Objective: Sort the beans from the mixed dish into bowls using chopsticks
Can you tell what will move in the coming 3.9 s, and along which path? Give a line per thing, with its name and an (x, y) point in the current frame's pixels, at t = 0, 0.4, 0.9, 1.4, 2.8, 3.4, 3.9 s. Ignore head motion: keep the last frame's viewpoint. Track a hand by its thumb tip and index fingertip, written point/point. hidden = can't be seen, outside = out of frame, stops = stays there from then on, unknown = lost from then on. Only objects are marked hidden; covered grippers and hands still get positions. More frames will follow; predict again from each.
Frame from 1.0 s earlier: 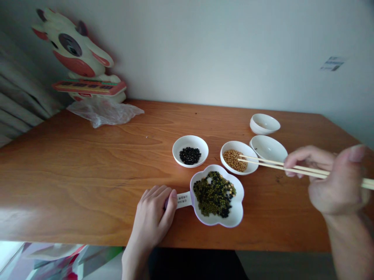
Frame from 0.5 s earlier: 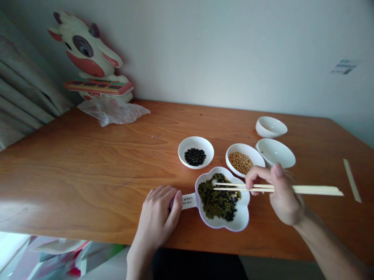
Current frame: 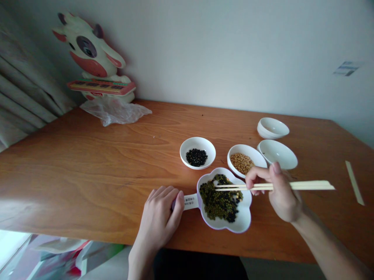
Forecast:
pair of wooden chopsticks: (273, 187) (274, 183) (271, 184) (272, 183) hidden (279, 149) (257, 167)

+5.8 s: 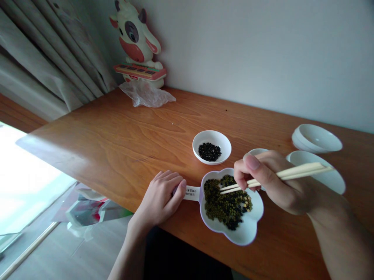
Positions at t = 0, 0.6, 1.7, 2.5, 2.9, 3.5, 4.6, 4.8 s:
pair of wooden chopsticks: (275, 178) (275, 179) (299, 164) (267, 176) (271, 175) (273, 179) (271, 182) (271, 182)
right hand: (246, 161)/(250, 193) (245, 164)/(251, 191) (320, 126)/(268, 171) (239, 161)/(244, 188) (241, 159)/(244, 188) (242, 161)/(245, 191) (238, 166)/(242, 192) (238, 165)/(242, 191)

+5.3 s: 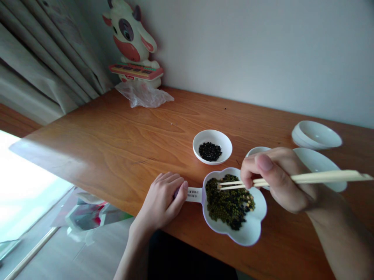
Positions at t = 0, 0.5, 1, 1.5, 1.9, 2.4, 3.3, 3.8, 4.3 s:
pair of wooden chopsticks: (292, 180) (348, 149) (339, 171) (297, 179) (289, 177) (286, 176) (348, 166) (277, 182) (272, 182)
right hand: (254, 162)/(253, 191) outside/(352, 148) (286, 149)/(287, 183) (256, 164)/(268, 188) (253, 165)/(261, 187) (253, 164)/(259, 188) (322, 133)/(281, 176) (247, 165)/(249, 192) (244, 165)/(247, 192)

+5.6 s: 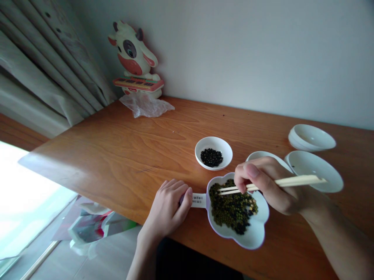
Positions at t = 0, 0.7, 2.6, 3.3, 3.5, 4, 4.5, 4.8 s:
pair of wooden chopsticks: (270, 185) (308, 170) hidden (288, 252) (289, 252) (285, 248) stops
left hand: (192, 191)/(186, 205) (193, 191)/(187, 204) (193, 182)/(187, 194) stops
right hand: (243, 170)/(248, 195) (315, 148)/(264, 169) unknown

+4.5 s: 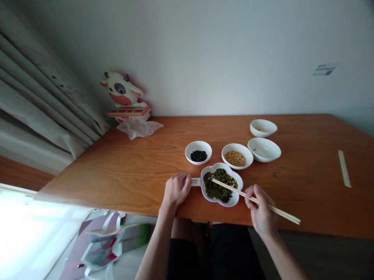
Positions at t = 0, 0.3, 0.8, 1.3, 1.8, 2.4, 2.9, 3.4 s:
right hand: (252, 189)/(247, 183) (253, 190)/(247, 186) (265, 188)/(251, 195) (263, 187)/(249, 192) (260, 187)/(247, 196) (257, 189)/(247, 196) (254, 187)/(244, 196) (249, 189)/(241, 196)

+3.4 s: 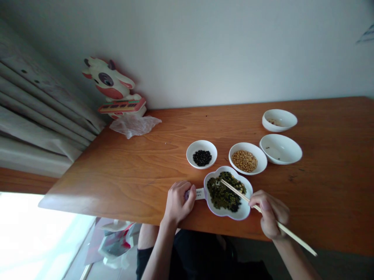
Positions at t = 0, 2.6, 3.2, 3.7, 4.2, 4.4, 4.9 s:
pair of wooden chopsticks: (268, 216) hidden (268, 207) (224, 148) (213, 145) (211, 149) (217, 147)
white bowl of black beans: (202, 154) (202, 154) (202, 154) (202, 154) (200, 153) (201, 160) (200, 161)
left hand: (194, 186)/(190, 198) (194, 187)/(190, 200) (194, 191)/(191, 203) (200, 202)/(197, 194) (205, 207)/(203, 194) (205, 208)/(202, 192) (187, 196)/(186, 203)

